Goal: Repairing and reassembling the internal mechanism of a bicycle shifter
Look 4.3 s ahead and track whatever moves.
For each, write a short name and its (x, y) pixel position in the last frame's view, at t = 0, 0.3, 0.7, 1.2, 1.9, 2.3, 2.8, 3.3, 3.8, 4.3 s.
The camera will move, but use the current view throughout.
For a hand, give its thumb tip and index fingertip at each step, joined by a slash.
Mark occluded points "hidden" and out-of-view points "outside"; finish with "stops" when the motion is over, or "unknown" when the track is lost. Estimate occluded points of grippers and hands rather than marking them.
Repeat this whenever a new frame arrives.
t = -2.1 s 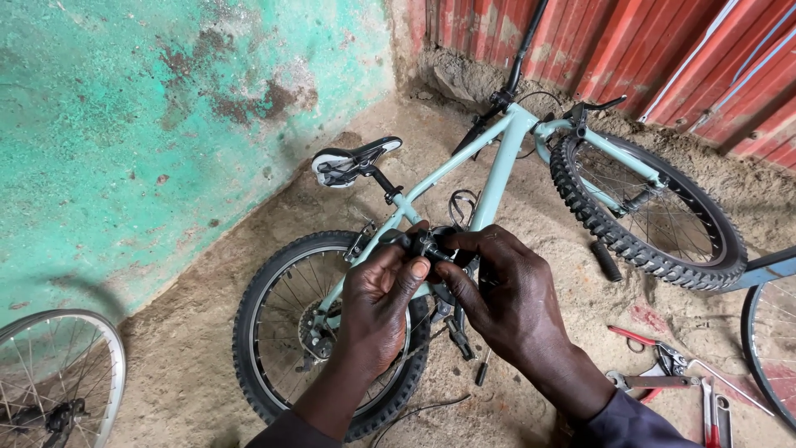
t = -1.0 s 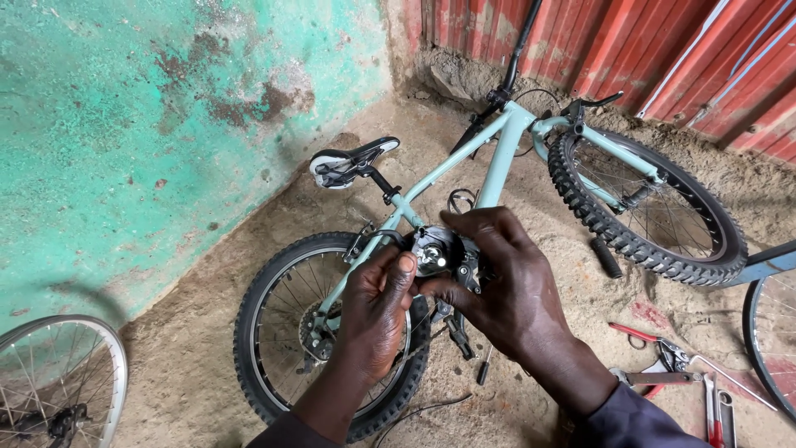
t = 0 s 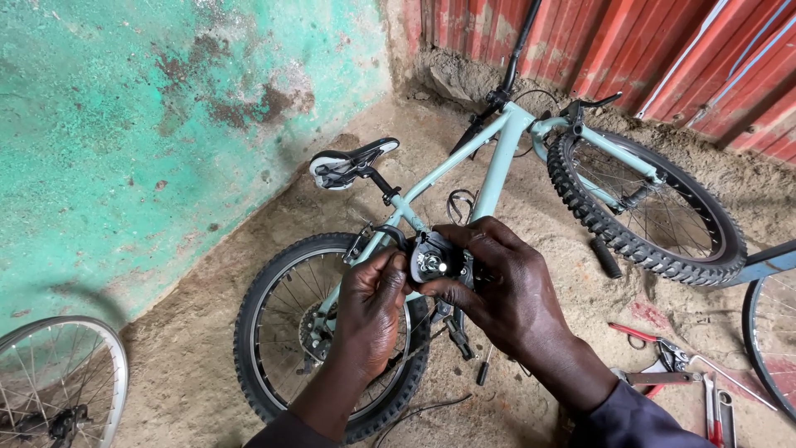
left hand: (404, 264)/(412, 282) (393, 261)/(400, 296) (405, 260)/(415, 288) (416, 264)/(420, 278) (424, 267)/(430, 270) (429, 275)/(435, 264) (434, 277)/(437, 261) (433, 282)/(428, 257) (432, 279)/(430, 266) (417, 266)/(431, 255)
right hand: (423, 300)/(439, 235) (422, 303)/(441, 237) (419, 300)/(449, 249) (418, 300)/(433, 258) (434, 281)/(426, 256) (438, 279)/(434, 266) (439, 284)/(439, 266) (440, 275)/(436, 264) (440, 284)/(447, 268) (420, 287)/(440, 264)

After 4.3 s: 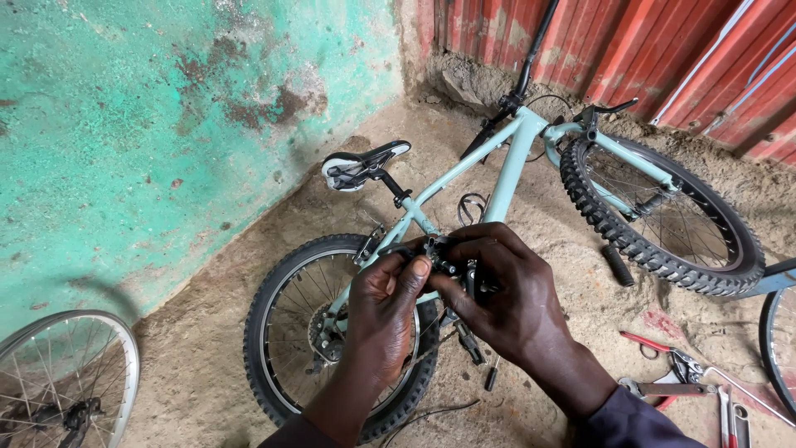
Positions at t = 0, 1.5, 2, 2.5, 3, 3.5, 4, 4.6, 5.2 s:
bicycle shifter mechanism with levers: (449, 263) (452, 269) (458, 263) (456, 264) (453, 272) (468, 260) (460, 266) (456, 269) (459, 253)
black plastic shifter cover: (434, 251) (441, 262) (446, 258) (445, 259) (441, 264) (455, 253) (446, 258) (442, 264) (449, 248)
left hand: (431, 266)/(444, 255) (408, 257)/(425, 254) (412, 267)/(408, 243) (412, 265)/(415, 248) (413, 262)/(415, 239) (427, 271)/(426, 260) (416, 269)/(420, 261) (413, 274)/(425, 252) (420, 250)/(416, 258)
right hand: (433, 287)/(453, 265) (434, 298)/(451, 237) (434, 292)/(458, 237) (435, 295)/(454, 235) (431, 302)/(449, 234) (435, 284)/(472, 230) (432, 294)/(457, 229) (433, 300)/(451, 231) (456, 284)/(474, 199)

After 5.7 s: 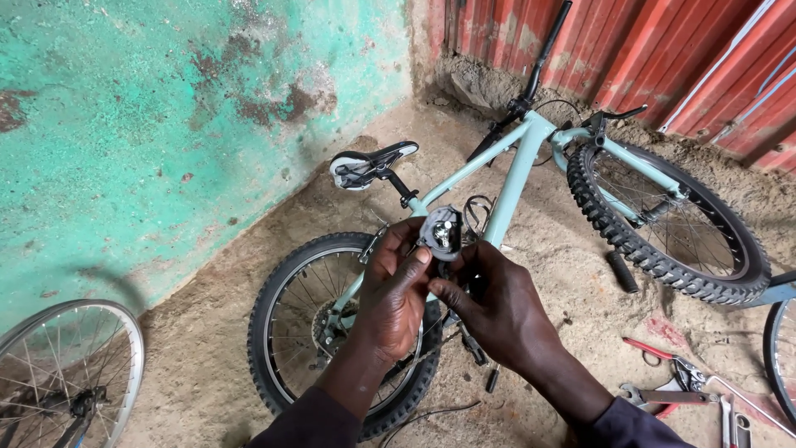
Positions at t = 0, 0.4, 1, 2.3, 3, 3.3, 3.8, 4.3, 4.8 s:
bicycle shifter mechanism with levers: (448, 243) (445, 240) (446, 246) (450, 248) (443, 261) (446, 264) (449, 261) (449, 258) (452, 254)
black plastic shifter cover: (440, 233) (439, 232) (438, 239) (437, 242) (431, 259) (436, 262) (439, 260) (437, 249) (437, 249)
left hand: (427, 257)/(428, 223) (429, 266)/(419, 234) (447, 283)/(424, 215) (447, 287)/(418, 216) (418, 252)/(411, 236) (431, 253)/(419, 244) (429, 239)/(440, 240) (453, 280)/(439, 226) (445, 285)/(436, 229)
right hand: (432, 290)/(449, 278) (466, 274)/(470, 267) (465, 274)/(475, 274) (464, 267)/(457, 275) (463, 270)/(455, 265) (461, 273)/(450, 269) (470, 259)/(464, 275) (478, 247)/(467, 274) (486, 245)/(476, 272)

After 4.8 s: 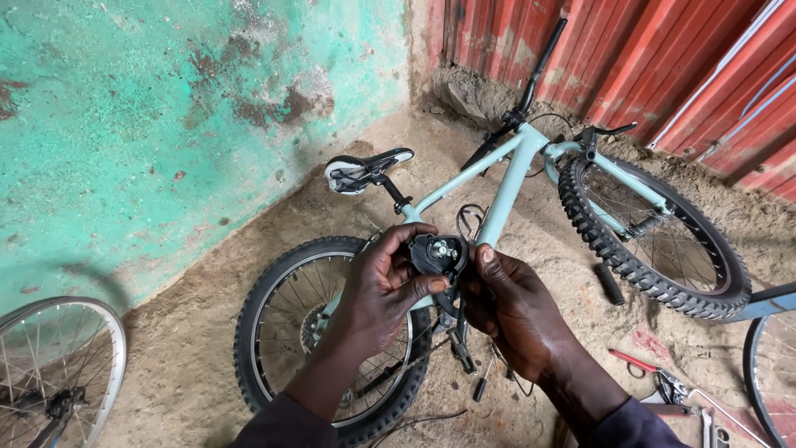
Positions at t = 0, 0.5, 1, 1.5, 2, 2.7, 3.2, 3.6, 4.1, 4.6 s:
bicycle shifter mechanism with levers: (450, 259) (450, 262) (443, 258) (438, 259) (434, 257) (438, 260) (424, 252) (436, 254) (452, 262) (449, 262)
black plastic shifter cover: (435, 254) (435, 258) (430, 255) (424, 255) (422, 251) (427, 254) (415, 251) (422, 252) (433, 258) (437, 257)
left hand: (443, 289)/(435, 234) (441, 299)/(432, 242) (438, 293)/(422, 241) (439, 277)/(415, 235) (439, 283)/(408, 245) (446, 279)/(419, 238) (432, 275)/(406, 239) (438, 272)/(413, 236) (443, 288)/(427, 239) (434, 282)/(432, 238)
right hand: (484, 252)/(473, 277) (468, 268)/(462, 276) (524, 229)/(465, 253) (449, 295)/(450, 270) (443, 305)/(440, 284) (458, 290)/(450, 269) (483, 266)/(485, 249) (462, 274)/(462, 258) (480, 256)/(472, 251) (464, 268)/(454, 261)

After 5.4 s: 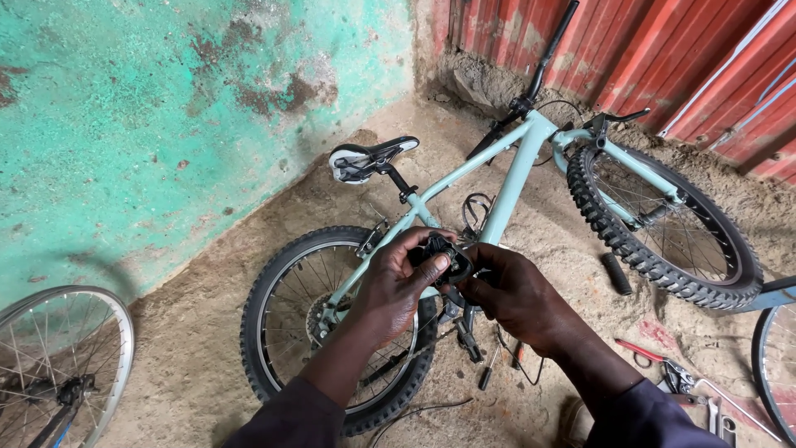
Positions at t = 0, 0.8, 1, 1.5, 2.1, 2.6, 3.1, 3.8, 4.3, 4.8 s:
left hand: (444, 259)/(450, 238) (433, 255)/(439, 256) (428, 249)/(439, 244) (437, 260)/(435, 226) (431, 255)/(432, 241) (438, 263)/(440, 242) (427, 257)/(431, 238) (437, 256)/(439, 231) (435, 252)/(439, 228) (429, 246)/(440, 226)
right hand: (458, 285)/(454, 278) (467, 270)/(454, 259) (464, 272)/(452, 261) (460, 272)/(452, 268) (457, 279)/(455, 285) (462, 277)/(454, 282) (451, 290)/(453, 292) (463, 291)/(454, 263) (466, 279)/(459, 266) (468, 283)/(461, 274)

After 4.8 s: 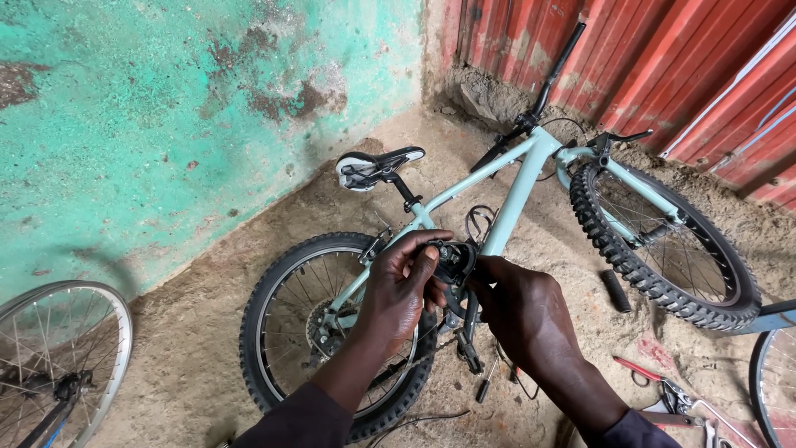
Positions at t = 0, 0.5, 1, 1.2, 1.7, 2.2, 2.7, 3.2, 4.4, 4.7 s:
black plastic shifter cover: (450, 259) (451, 261) (446, 259) (439, 256) (423, 276) (428, 295) (424, 293) (419, 287) (422, 295) (422, 296)
left hand: (440, 254)/(451, 235) (441, 254)/(453, 239) (435, 250)/(448, 228) (426, 241)/(443, 231) (412, 271)/(427, 250) (433, 250)/(441, 245) (435, 250)/(445, 228) (435, 252)/(433, 224) (441, 260)/(445, 223) (438, 259)/(447, 230)
right hand: (476, 292)/(469, 283) (482, 279)/(471, 263) (482, 281)/(472, 262) (486, 285)/(476, 264) (487, 276)/(484, 257) (471, 283)/(474, 253) (464, 282)/(471, 255) (466, 282)/(471, 250) (466, 286)/(470, 256) (454, 296)/(462, 262)

